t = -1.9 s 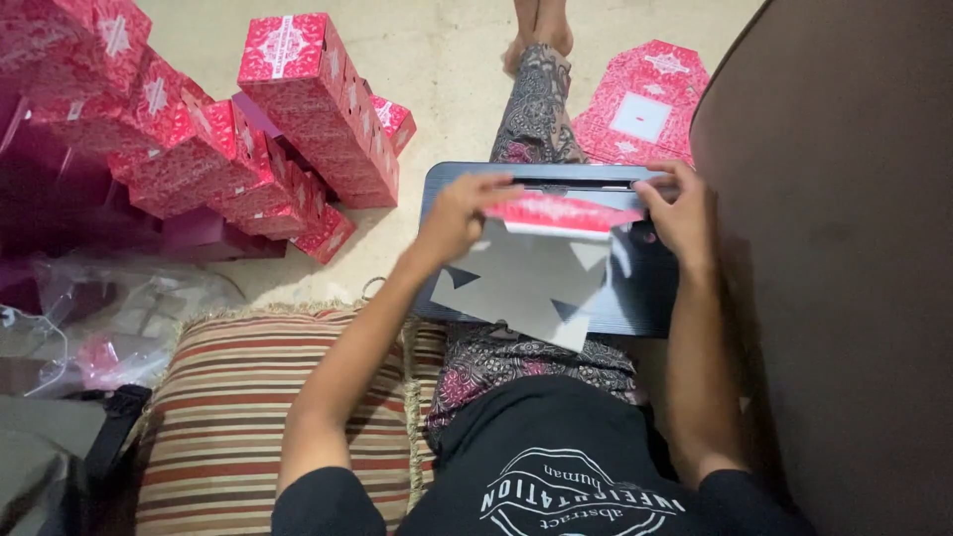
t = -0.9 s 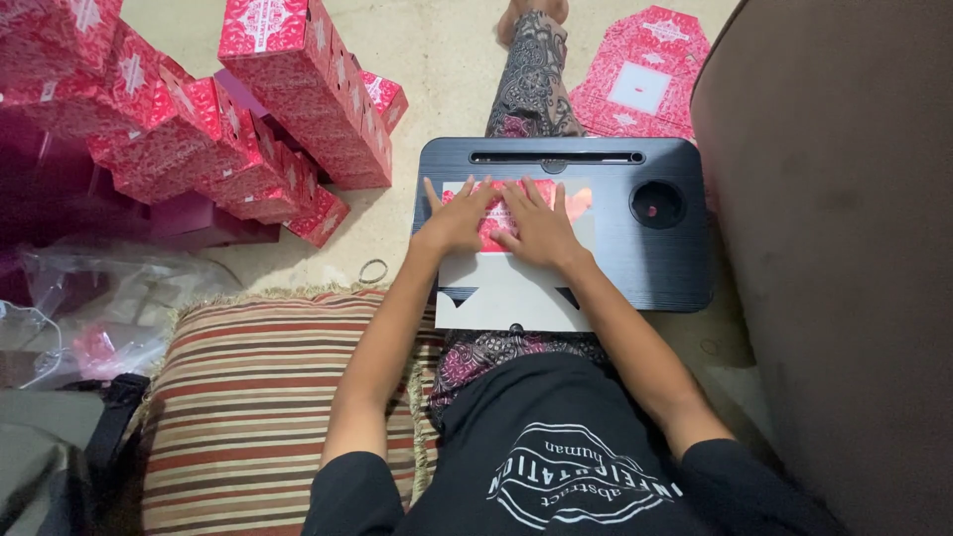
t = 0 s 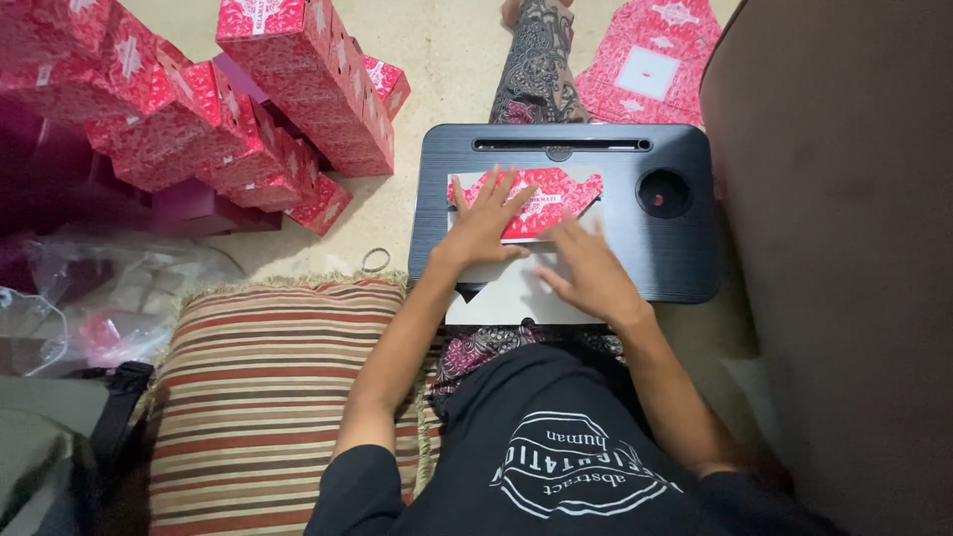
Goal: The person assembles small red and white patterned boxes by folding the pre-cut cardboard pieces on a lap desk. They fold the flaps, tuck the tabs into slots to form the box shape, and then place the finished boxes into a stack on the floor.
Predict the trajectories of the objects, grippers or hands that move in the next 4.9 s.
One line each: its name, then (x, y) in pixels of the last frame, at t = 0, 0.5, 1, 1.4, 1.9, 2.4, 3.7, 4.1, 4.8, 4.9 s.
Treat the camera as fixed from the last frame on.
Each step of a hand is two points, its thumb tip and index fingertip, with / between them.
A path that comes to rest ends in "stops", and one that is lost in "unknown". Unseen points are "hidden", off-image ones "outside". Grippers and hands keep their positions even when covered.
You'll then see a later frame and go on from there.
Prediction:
red and white patterned cardboard box blank: (526, 246) (546, 246) (540, 241) (542, 253) (540, 250) (544, 248) (551, 196) (530, 184) (527, 191) (526, 191)
left hand: (525, 259)/(535, 188) (501, 219)/(525, 210) (546, 291)/(533, 294) (537, 259)/(525, 258) (531, 242)/(518, 186) (481, 231)/(499, 198) (531, 279)/(544, 274) (536, 250)/(535, 205) (515, 276)/(542, 230) (516, 277)/(541, 230)
right hand: (536, 274)/(536, 234) (537, 308)/(529, 285) (543, 333)/(525, 315) (513, 222)/(504, 207) (546, 219)/(556, 182) (611, 227)/(602, 190) (614, 206)/(623, 197) (614, 199)/(619, 205) (519, 264)/(521, 272) (527, 261)/(526, 268)

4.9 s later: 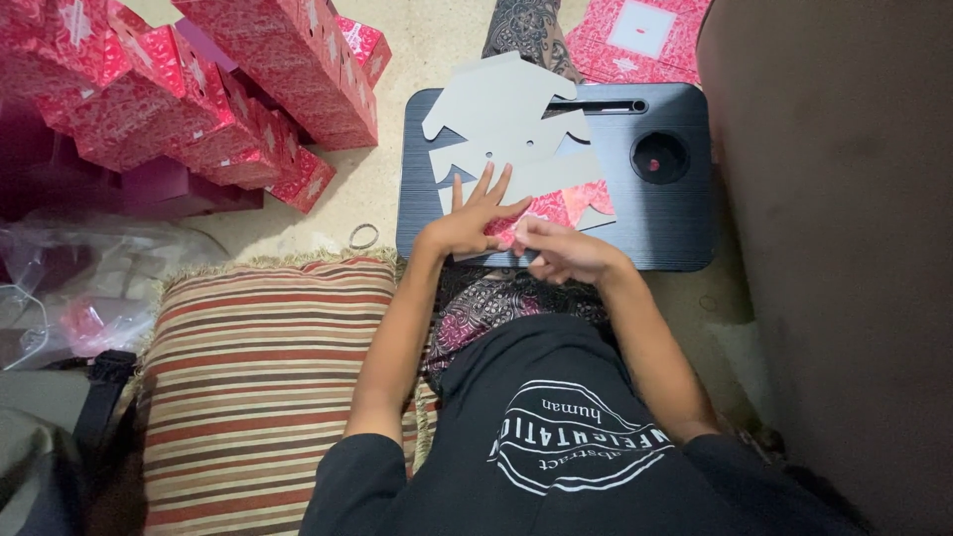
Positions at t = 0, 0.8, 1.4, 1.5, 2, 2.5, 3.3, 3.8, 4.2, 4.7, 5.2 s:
red and white patterned cardboard box blank: (515, 159) (512, 149) (498, 200) (488, 208) (490, 256) (487, 257) (485, 256) (483, 249) (490, 229) stops
left hand: (508, 250)/(532, 201) (514, 239)/(507, 214) (576, 291)/(575, 277) (577, 291)/(576, 274) (567, 266)/(575, 202) (568, 253)/(566, 201) (506, 224)/(481, 155) (509, 193)/(489, 167) (505, 216)/(504, 197) (493, 204)/(501, 194) (492, 204)/(501, 193)
right hand: (518, 233)/(517, 241) (574, 206)/(578, 233) (605, 210)/(597, 193) (602, 199)/(585, 194) (562, 251)/(563, 203) (576, 238)/(592, 191) (496, 251)/(540, 168) (501, 234)/(554, 164) (558, 176)/(604, 137) (493, 227)/(504, 187) (504, 218)/(538, 177)

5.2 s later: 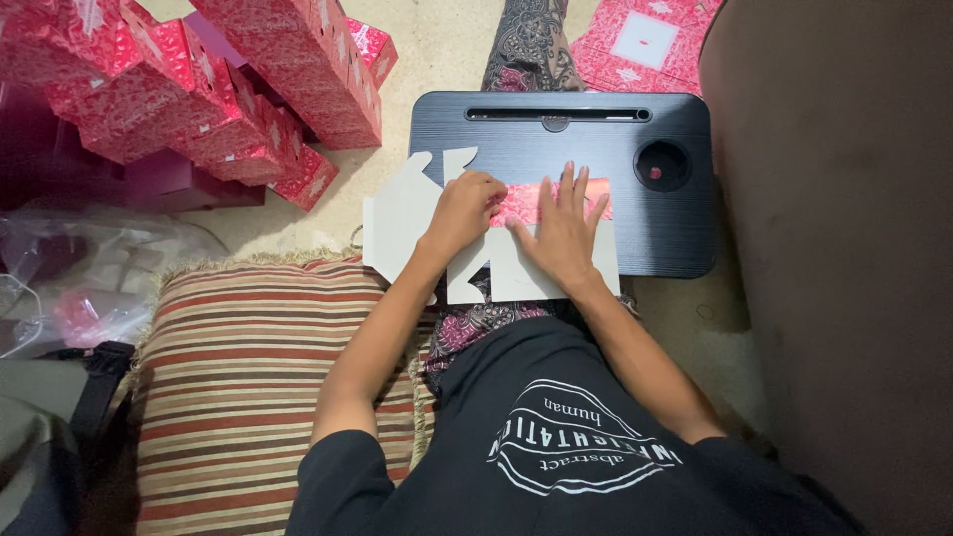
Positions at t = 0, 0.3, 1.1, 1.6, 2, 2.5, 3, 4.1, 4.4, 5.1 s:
red and white patterned cardboard box blank: (491, 232) (498, 230) (554, 230) stops
left hand: (497, 208)/(505, 196) (475, 204)/(458, 142) (495, 186)/(499, 187) (497, 206)/(497, 200) (492, 208)/(491, 177) (475, 210)/(452, 170) (471, 305)/(466, 228) (463, 255)/(465, 225) (450, 257)/(460, 218) (445, 262)/(457, 216)
right hand: (509, 221)/(543, 182) (518, 217)/(564, 180) (516, 194)/(564, 144) (489, 227)/(502, 191) (490, 226)/(524, 181) (511, 228)/(498, 194) (466, 227)/(477, 182) (509, 223)/(491, 183) (469, 262)/(482, 184) (509, 257)/(498, 179)

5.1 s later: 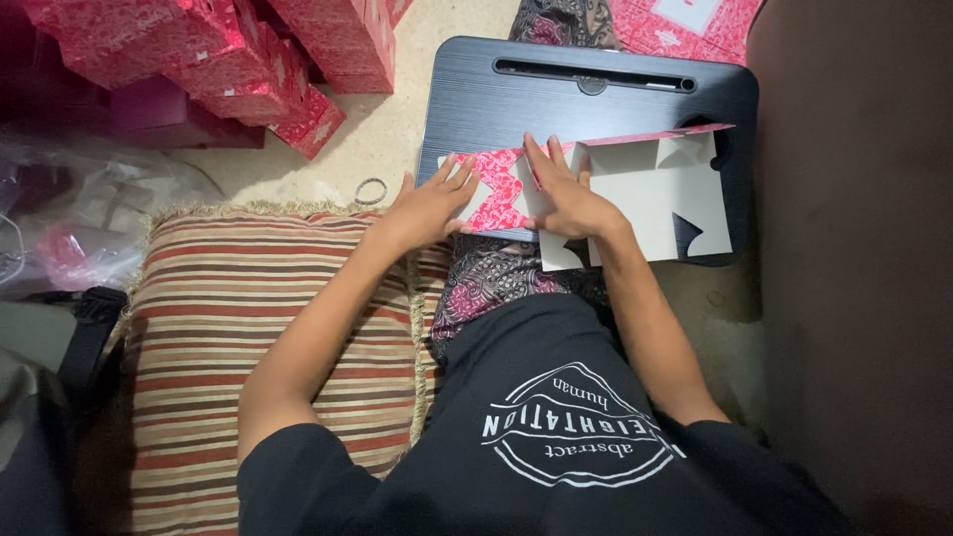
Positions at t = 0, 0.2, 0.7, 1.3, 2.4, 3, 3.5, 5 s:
red and white patterned cardboard box blank: (587, 199) (588, 201) (585, 204) (588, 198) (589, 194) (557, 189) (529, 168) (528, 164)
left hand: (462, 228)/(479, 179) (462, 231)/(494, 188) (483, 244)/(501, 220) (533, 227)/(517, 185) (544, 220)/(553, 177) (505, 212)/(516, 171) (493, 228)/(518, 184) (541, 201)/(535, 200)
right hand: (530, 227)/(527, 142) (523, 230)/(523, 149) (561, 284)/(540, 196) (560, 208)/(577, 157) (554, 219)/(557, 152) (563, 296)/(557, 192) (585, 197)/(585, 166) (620, 189)/(657, 123)

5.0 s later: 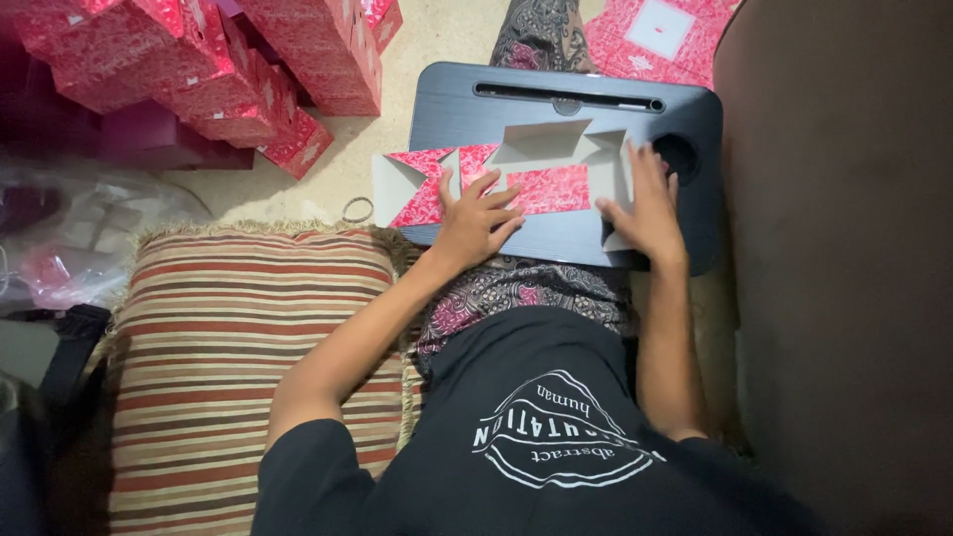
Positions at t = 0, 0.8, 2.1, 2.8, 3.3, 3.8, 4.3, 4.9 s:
red and white patterned cardboard box blank: (509, 182) (499, 173) (509, 171) (497, 177) (497, 176) (500, 177) (531, 145) (535, 144)
left hand: (522, 217)/(517, 216) (506, 201)/(490, 211) (530, 180)/(523, 142) (536, 201)/(541, 165) (535, 200)/(539, 181) (545, 217)/(536, 212) (526, 183)/(504, 134) (525, 181)/(524, 147)
right hand: (597, 204)/(629, 142) (595, 183)/(619, 191) (619, 168)/(613, 169) (552, 192)/(555, 174) (553, 191)/(561, 177) (540, 207)/(552, 185) (584, 179)/(593, 184) (581, 178)/(592, 184)

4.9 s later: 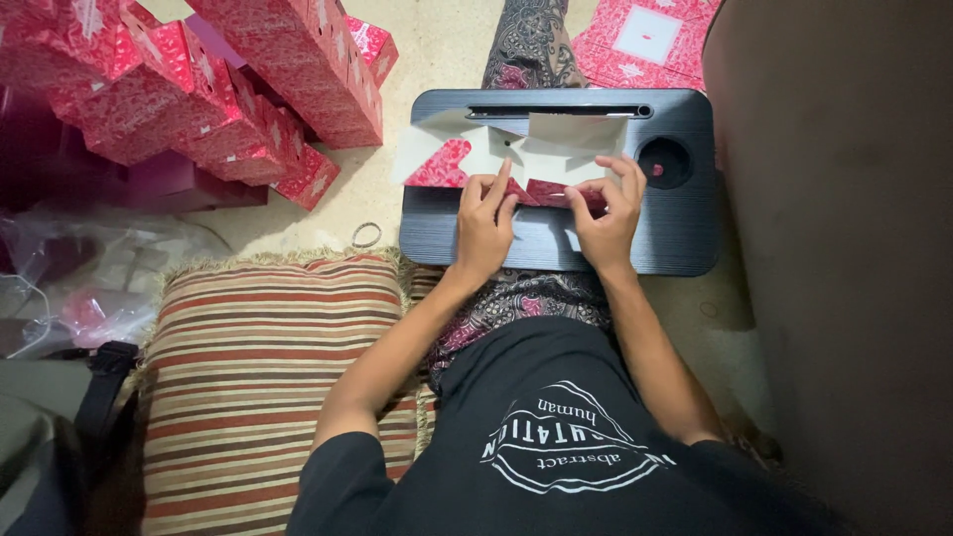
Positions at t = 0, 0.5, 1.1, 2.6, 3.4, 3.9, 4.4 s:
red and white patterned cardboard box blank: (521, 158) (525, 156) (542, 157) (516, 169) (549, 168) (546, 159) (538, 156)
left hand: (515, 194)/(510, 162) (523, 203)/(532, 181) (530, 213)/(546, 190) (503, 228)/(508, 214) (524, 229)/(527, 214) (517, 206)/(517, 200) (524, 212)/(529, 205)
right hand: (568, 187)/(580, 192) (540, 203)/(551, 204) (539, 204)/(548, 203) (521, 240)/(515, 220) (538, 228)/(574, 159) (569, 188)/(561, 194) (557, 195)/(558, 192)

